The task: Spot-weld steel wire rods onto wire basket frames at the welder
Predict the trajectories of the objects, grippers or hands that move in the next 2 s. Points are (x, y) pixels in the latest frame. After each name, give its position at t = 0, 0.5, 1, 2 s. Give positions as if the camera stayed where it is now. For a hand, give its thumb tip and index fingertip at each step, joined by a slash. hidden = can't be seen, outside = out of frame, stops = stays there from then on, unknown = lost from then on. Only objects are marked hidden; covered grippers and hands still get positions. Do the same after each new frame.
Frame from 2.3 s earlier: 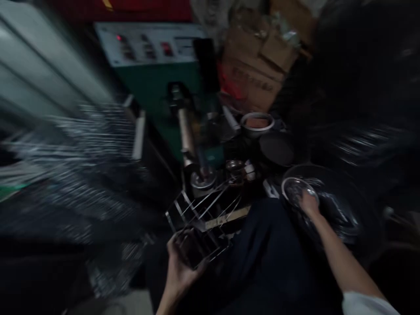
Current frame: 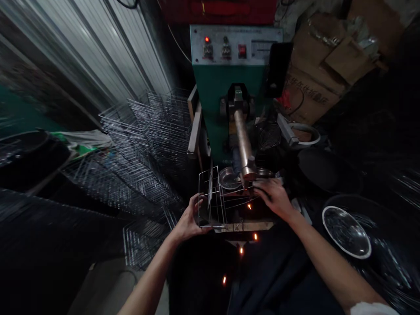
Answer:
wire basket frame: (222, 201) (224, 203) (222, 213) (211, 186)
left hand: (212, 228)/(203, 195) (218, 236)/(208, 206) (215, 265)/(202, 215) (199, 235)/(182, 190)
right hand: (262, 188)/(259, 185) (344, 225)/(347, 229) unknown

